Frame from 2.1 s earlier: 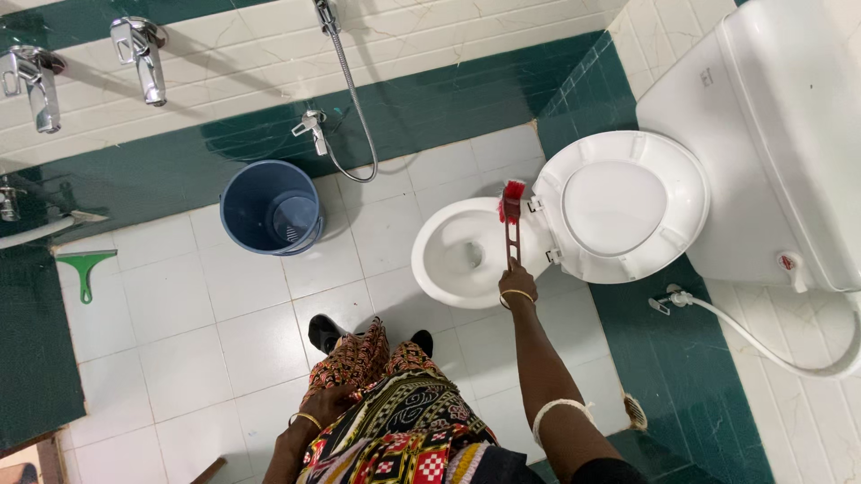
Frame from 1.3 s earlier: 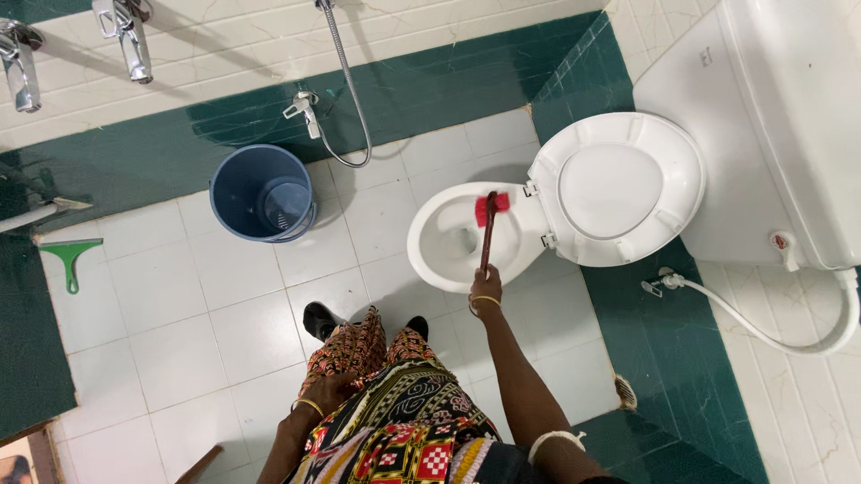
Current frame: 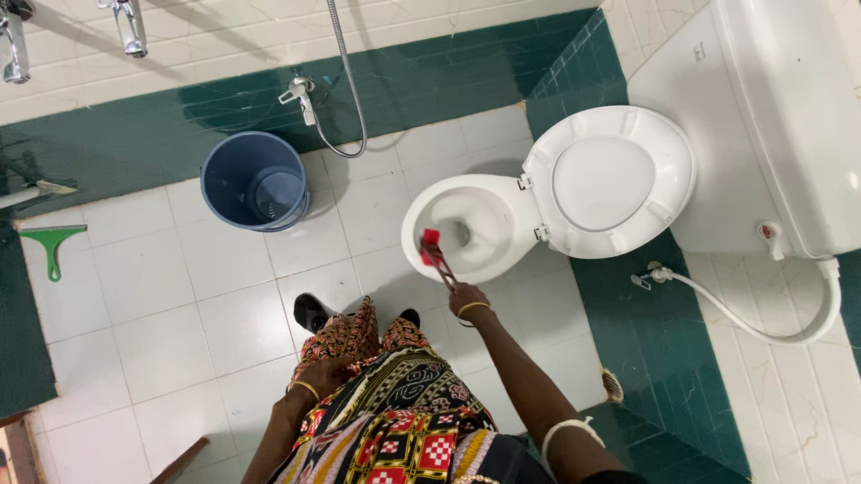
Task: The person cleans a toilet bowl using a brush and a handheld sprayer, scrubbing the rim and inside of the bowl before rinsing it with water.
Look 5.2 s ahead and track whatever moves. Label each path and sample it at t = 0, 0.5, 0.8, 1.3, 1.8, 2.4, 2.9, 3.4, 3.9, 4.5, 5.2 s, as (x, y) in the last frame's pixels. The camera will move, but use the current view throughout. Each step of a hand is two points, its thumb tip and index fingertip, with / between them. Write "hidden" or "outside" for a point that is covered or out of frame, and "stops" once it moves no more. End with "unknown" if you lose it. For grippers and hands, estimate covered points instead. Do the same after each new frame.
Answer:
red toilet brush: (440, 262) (489, 266) (494, 211) (484, 273) (454, 224) (446, 240) (440, 238) (465, 211) (467, 215) (428, 237) (434, 246)
left hand: (351, 373)/(356, 360) (350, 374)/(353, 371) (352, 377)/(356, 366) (354, 374)/(356, 371) (344, 383)/(347, 379) (343, 385)/(343, 379) (342, 382)/(342, 381) (341, 384)/(343, 378) stops
right hand: (452, 296)/(457, 294) (516, 304)/(511, 295) (523, 232)/(526, 235) (508, 316)/(502, 298) (448, 239)/(454, 245) (456, 258)/(456, 257) (443, 275)/(443, 260) (461, 256)/(466, 233) (469, 271)/(470, 246) (446, 295)/(443, 267) (458, 307)/(452, 279)

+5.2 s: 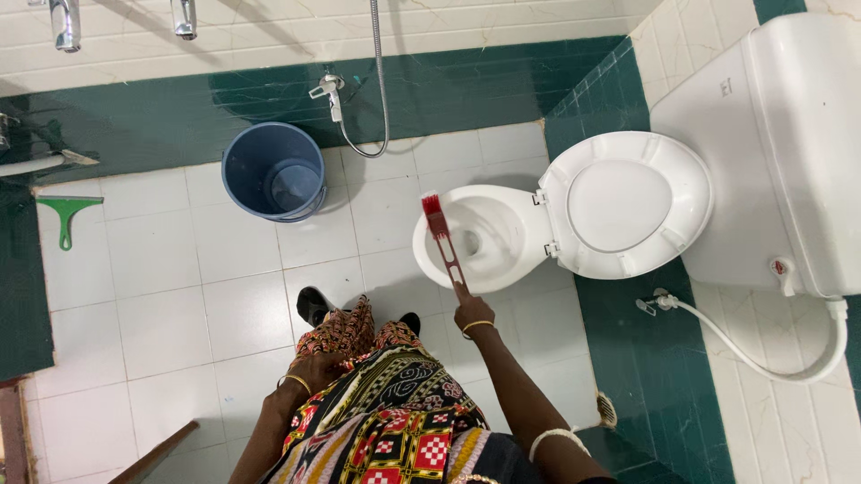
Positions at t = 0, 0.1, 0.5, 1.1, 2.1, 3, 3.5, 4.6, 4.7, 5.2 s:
red toilet brush: (444, 245) (438, 252) (440, 300) (538, 263) (603, 218) (636, 300) (635, 302) (595, 278) (629, 275) (645, 293)
left hand: (344, 371)/(348, 366) (345, 370)/(349, 366) (344, 366)/(348, 363) (345, 361)/(351, 349) (371, 340)/(373, 338) (373, 336)/(378, 331) (374, 332)/(383, 323) (367, 331)/(374, 326) (367, 331)/(377, 322) (368, 330)/(378, 318)
right hand: (462, 307)/(458, 280) (460, 316)/(455, 288) (469, 366)/(460, 334) (538, 327)/(540, 301) (604, 309)/(605, 275) (581, 354)/(604, 345) (567, 354)/(592, 346) (559, 333)/(563, 322) (565, 334)/(579, 322) (581, 333)/(597, 331)

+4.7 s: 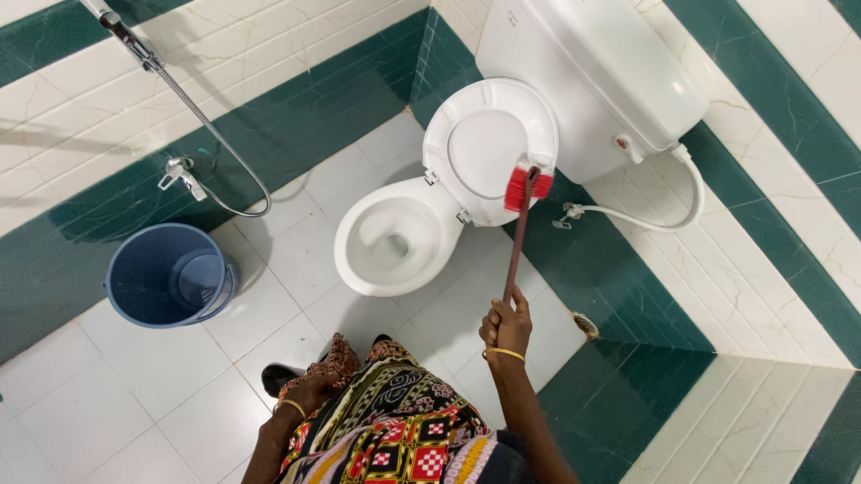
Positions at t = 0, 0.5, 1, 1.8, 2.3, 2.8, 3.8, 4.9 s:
red toilet brush: (521, 226) (543, 233) (543, 232) (505, 285) (432, 307) (438, 309) (440, 225) (400, 222)
white toilet seat ring: (490, 153) (490, 153) (487, 152) (451, 173) (403, 223) (386, 234) stops
left hand: (338, 391)/(344, 377) (337, 389)/(343, 373) (335, 388)/(342, 373) (334, 392)/(343, 374) (328, 402)/(335, 385) (327, 403)/(334, 387) (305, 419)/(307, 402) (312, 420)/(314, 404)
right hand: (495, 303)/(505, 285) (510, 294)/(525, 283) (509, 293)/(522, 280) (482, 352)/(486, 341) (449, 327)/(449, 332) (447, 329)/(455, 337) (437, 277)/(443, 258) (427, 268)/(422, 249)

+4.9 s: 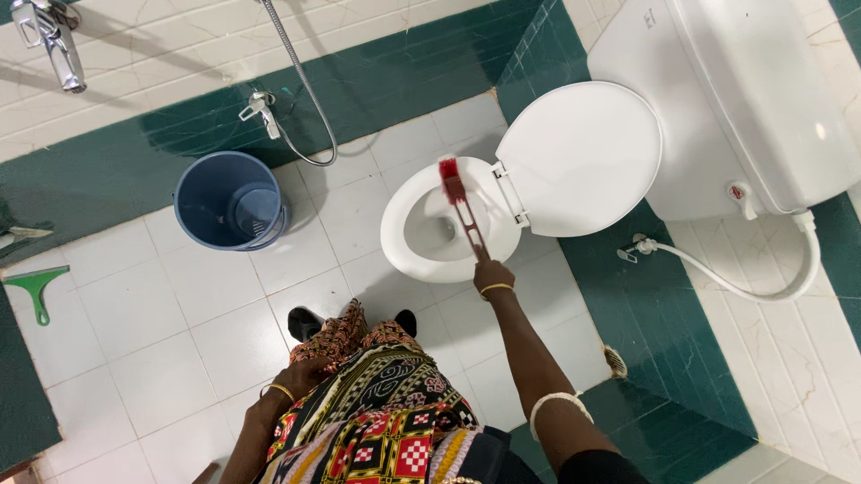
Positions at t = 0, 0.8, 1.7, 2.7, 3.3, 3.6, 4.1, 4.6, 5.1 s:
red toilet brush: (464, 211) (416, 252) (443, 199) (409, 273) (459, 298) (425, 287) (502, 281) (495, 292) (499, 295)
right hand: (476, 265)/(477, 244) (447, 313)/(442, 287) (453, 255)/(456, 233) (432, 334)/(431, 306) (464, 362)/(471, 333) (438, 355)/(442, 327) (499, 345)/(508, 318) (482, 351)/(494, 327) (483, 353)/(496, 330)

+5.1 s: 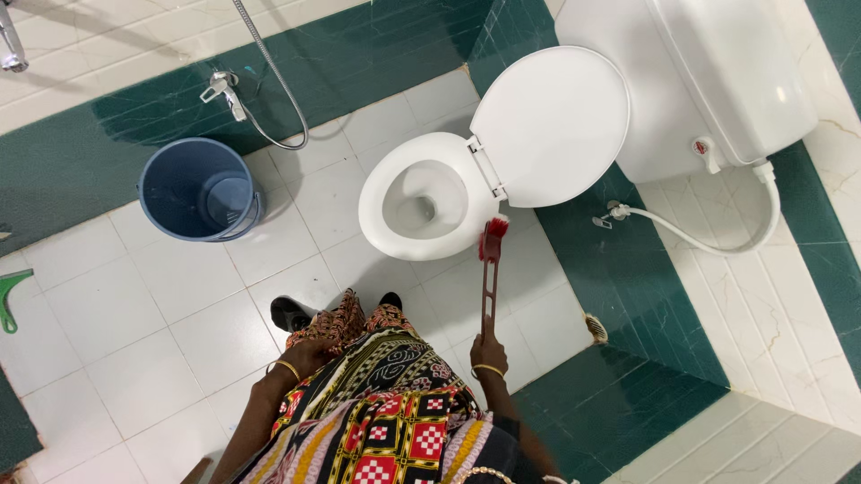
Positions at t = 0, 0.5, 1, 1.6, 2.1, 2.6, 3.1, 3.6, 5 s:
red toilet brush: (490, 273) (499, 256) (474, 188) (491, 208) (500, 245) (480, 190) (484, 216) (422, 226) (410, 226)
left hand: (332, 356)/(338, 347) (327, 359)/(332, 344) (328, 357)/(331, 347) (329, 357)/(333, 348) (328, 354)/(332, 344) (329, 358)/(333, 345) (328, 361)/(333, 349) (327, 363)/(332, 350) (325, 376)/(329, 365)
right hand: (477, 330)/(489, 307) (479, 318)/(494, 297) (474, 243)/(479, 225) (484, 265)/(490, 246) (488, 299)/(498, 276) (477, 248)/(482, 226) (467, 269)/(477, 248) (441, 287)/(440, 262) (430, 287)/(429, 261)

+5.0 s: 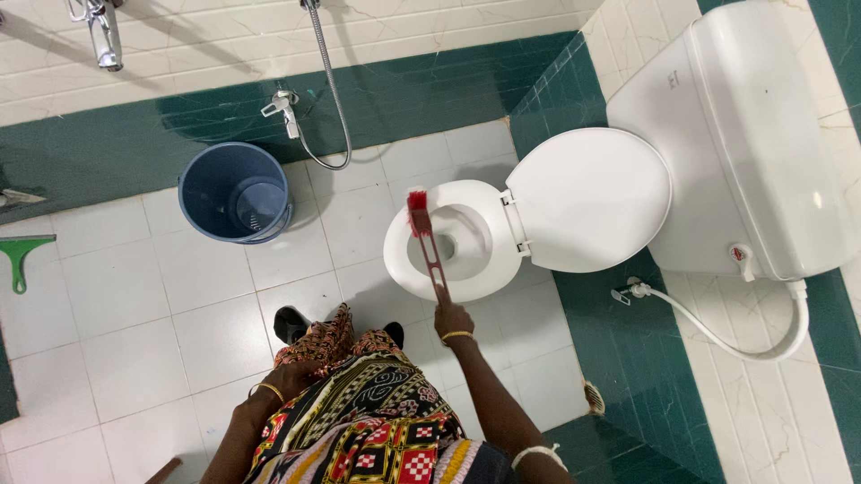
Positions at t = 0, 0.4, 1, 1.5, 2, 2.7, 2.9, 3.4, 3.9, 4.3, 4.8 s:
red toilet brush: (428, 245) (446, 239) (423, 268) (491, 319) (426, 291) (460, 284) (426, 270) (437, 230) (420, 263) (419, 253) (484, 241)
right hand: (436, 308)/(440, 282) (448, 295)/(454, 272) (435, 331)/(437, 304) (493, 382)/(499, 352) (426, 352)/(433, 327) (467, 335)/(470, 315) (421, 307)/(428, 293) (441, 250)/(434, 253) (432, 304)/(434, 294) (431, 287)/(430, 283) (518, 276)/(512, 268)

